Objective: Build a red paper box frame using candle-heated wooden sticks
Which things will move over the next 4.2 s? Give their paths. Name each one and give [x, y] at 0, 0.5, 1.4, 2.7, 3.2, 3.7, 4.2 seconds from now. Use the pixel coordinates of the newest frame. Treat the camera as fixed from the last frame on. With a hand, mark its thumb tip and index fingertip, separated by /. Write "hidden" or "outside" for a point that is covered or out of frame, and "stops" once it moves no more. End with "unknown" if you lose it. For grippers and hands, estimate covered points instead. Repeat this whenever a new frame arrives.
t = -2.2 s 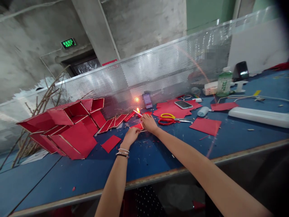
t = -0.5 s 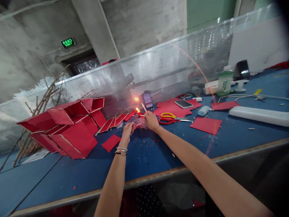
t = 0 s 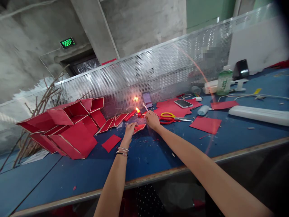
left hand: [136, 122]/[137, 126] [133, 119]/[134, 122] [137, 124]/[133, 124] [135, 123]/[132, 124] [137, 122]/[132, 126] [134, 120]/[132, 122] [130, 119]/[128, 121]

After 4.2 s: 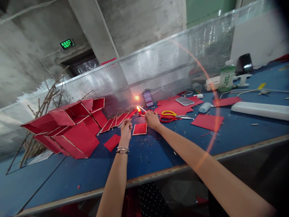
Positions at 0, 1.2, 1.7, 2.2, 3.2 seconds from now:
translucent white glue stick: [143, 110] [138, 113] [138, 113] [137, 114] [149, 109]
left hand: [131, 118]/[129, 120] [133, 119]/[133, 119] [136, 120]/[135, 121] [138, 122]/[137, 122] [135, 130]/[135, 127]
right hand: [145, 117]/[146, 116] [137, 117]/[136, 117] [136, 121]/[136, 120] [138, 122]/[137, 122] [148, 116]/[150, 115]

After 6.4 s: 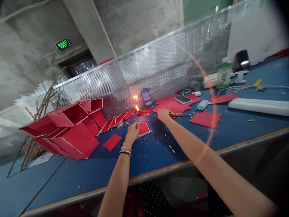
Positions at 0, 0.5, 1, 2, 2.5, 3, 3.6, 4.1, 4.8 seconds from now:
red and yellow scissors: [174, 115] [164, 112] [146, 108] [155, 114] [157, 115] stops
thin wooden stick: [140, 122] [142, 123] [143, 123] [129, 122] [136, 122] [141, 123] stops
left hand: [139, 125]/[140, 125] [140, 126]/[141, 124] [141, 125]/[141, 124] [126, 122]/[127, 121] [132, 123]/[132, 123] [137, 125]/[138, 124] [138, 125]/[139, 123] [133, 125]/[134, 125] [136, 125]/[137, 125]

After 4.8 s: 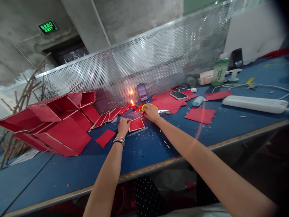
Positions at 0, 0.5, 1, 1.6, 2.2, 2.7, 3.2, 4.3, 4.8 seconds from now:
red and yellow scissors: [154, 111] [153, 111] [149, 109] [142, 107] [142, 107] [143, 105] [145, 104] [143, 104] hidden
left hand: [131, 121]/[131, 121] [131, 120]/[132, 120] [131, 121]/[132, 120] [130, 121]/[131, 120] [130, 119]/[131, 119] [128, 115]/[130, 116] [129, 115]/[131, 115] [129, 114]/[131, 117] [138, 118]/[139, 116]

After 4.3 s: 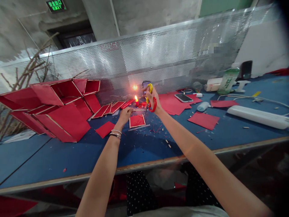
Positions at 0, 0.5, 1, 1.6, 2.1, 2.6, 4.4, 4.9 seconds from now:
thin wooden stick: [138, 110] [142, 111] [143, 112] [141, 110] [142, 111] [146, 111] hidden hidden
left hand: [132, 108]/[134, 112] [142, 114]/[143, 112] [142, 114]/[143, 113] [138, 113]/[141, 112] [141, 114]/[142, 113] [145, 114]/[145, 113] [143, 115]/[141, 115] [143, 115]/[142, 116]

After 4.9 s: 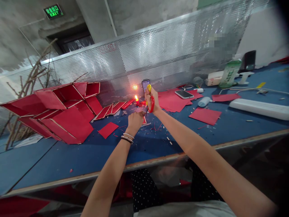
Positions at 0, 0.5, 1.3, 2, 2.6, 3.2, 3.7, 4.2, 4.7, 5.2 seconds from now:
translucent white glue stick: [144, 125] [144, 125] [144, 125] [144, 125] [144, 125] [139, 114] [140, 97] [137, 103] [149, 95] [147, 96]
red and yellow scissors: hidden [151, 100] [167, 111] [168, 114] stops
thin wooden stick: hidden hidden [136, 112] [128, 111] [125, 109] [115, 109] [126, 109] [124, 107] [136, 113] [137, 115]
left hand: [143, 114]/[142, 115] [143, 113]/[142, 115] [134, 113]/[135, 112] [128, 113]/[128, 114] [125, 112]/[124, 111] [119, 115]/[115, 110] [126, 113]/[127, 113] [125, 114]/[125, 111] [131, 116]/[132, 116] [132, 117]/[133, 116]

